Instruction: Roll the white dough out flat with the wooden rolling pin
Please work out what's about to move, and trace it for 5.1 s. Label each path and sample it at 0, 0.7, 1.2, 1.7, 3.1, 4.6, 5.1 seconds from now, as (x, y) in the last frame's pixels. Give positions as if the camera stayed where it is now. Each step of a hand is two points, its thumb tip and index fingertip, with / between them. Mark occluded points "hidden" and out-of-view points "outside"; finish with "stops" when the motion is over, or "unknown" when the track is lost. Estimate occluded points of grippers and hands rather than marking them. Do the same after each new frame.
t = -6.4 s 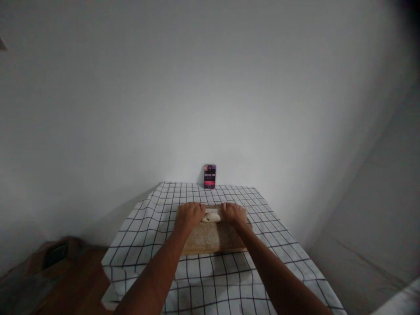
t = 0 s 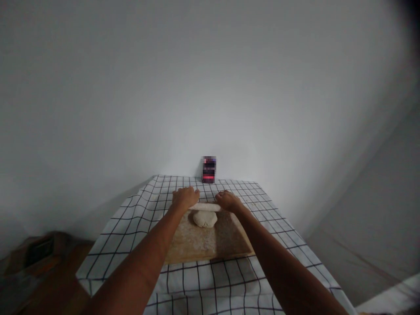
wooden rolling pin: (206, 207) (207, 212) (206, 222) (206, 214) (206, 214) (204, 207) (205, 209)
left hand: (197, 190)/(192, 194) (193, 202)/(192, 204) (192, 214)/(194, 215) (192, 205)/(193, 206) (191, 211)/(194, 213) (194, 194)/(193, 195) (190, 203)/(192, 203)
right hand: (218, 199)/(218, 200) (222, 206)/(221, 209) (223, 217)/(220, 217) (221, 204)/(222, 210) (221, 208)/(221, 214) (218, 196)/(218, 201) (220, 202)/(220, 206)

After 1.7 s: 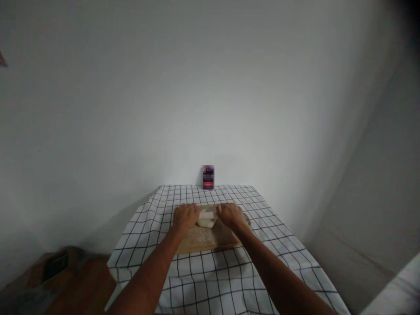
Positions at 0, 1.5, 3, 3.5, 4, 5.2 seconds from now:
left hand: (195, 208)/(196, 210) (195, 212)/(197, 215) (197, 199)/(196, 201) (194, 206)/(196, 207) (195, 212)/(197, 214) (197, 204)/(198, 203)

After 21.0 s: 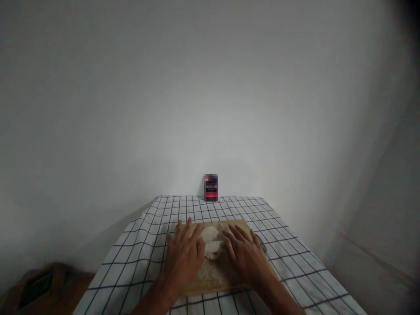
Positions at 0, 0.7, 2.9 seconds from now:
wooden rolling pin: (214, 247) (214, 234) (213, 234)
left hand: (199, 242)/(203, 226) (201, 223)/(201, 223) (206, 217)/(203, 224)
right hand: (227, 239)/(222, 232) (224, 224)/(223, 228) (223, 222)/(221, 220)

